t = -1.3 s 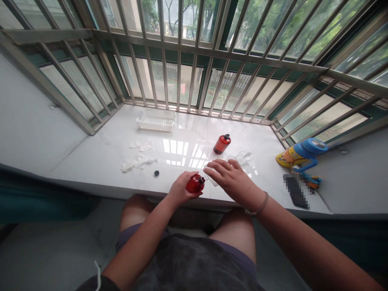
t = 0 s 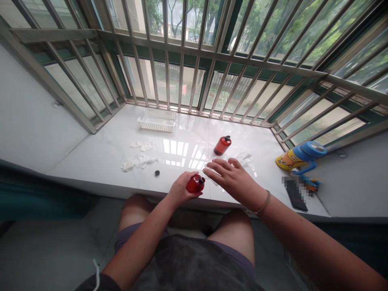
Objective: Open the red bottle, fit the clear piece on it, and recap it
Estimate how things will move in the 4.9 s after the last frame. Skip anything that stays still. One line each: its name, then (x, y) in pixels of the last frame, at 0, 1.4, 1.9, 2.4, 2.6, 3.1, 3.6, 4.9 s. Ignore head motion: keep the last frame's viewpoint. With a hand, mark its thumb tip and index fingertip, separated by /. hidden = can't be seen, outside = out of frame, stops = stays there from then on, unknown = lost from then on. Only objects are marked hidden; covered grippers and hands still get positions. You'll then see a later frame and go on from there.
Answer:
red bottle: (195, 184) (194, 184) (194, 185) (193, 182) (190, 179) (190, 175) stops
small black cap: (157, 173) (157, 173) (157, 173) (157, 173) (157, 173) (157, 173) (157, 173) (192, 169)
left hand: (201, 193)/(199, 173) (200, 194)/(198, 174) (200, 194)/(197, 173) (200, 192)/(195, 172) (198, 187)/(189, 169) (185, 183)/(174, 164) (159, 174)/(156, 169) (194, 172)/(194, 167)
right hand: (217, 176)/(204, 171) (212, 176)/(200, 173) (212, 177)/(199, 173) (212, 187)/(215, 170) (212, 187)/(219, 173) (211, 187)/(219, 172) (216, 191)/(224, 178) (218, 190)/(220, 182)

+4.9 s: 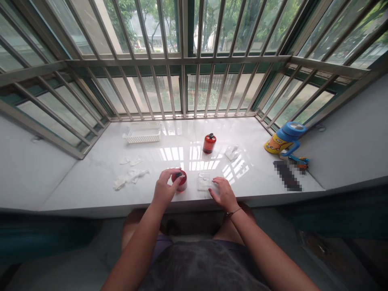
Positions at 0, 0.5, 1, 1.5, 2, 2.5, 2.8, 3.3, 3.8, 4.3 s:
left hand: (180, 177)/(180, 173) (177, 179)/(180, 175) (182, 180)/(175, 171) (175, 177)/(174, 170) (188, 178)/(184, 170) (187, 178)/(184, 172) (188, 179)/(184, 170) (186, 178)/(184, 171) (181, 177)/(179, 165) (176, 212)/(174, 202)
right hand: (211, 189)/(211, 181) (211, 189)/(211, 182) (211, 189)/(212, 182) (211, 189)/(212, 182) (215, 185)/(216, 177) (183, 179)/(180, 170) (188, 180)/(188, 171) (183, 180)/(180, 171) (181, 176)/(180, 180) (179, 175)/(179, 179)

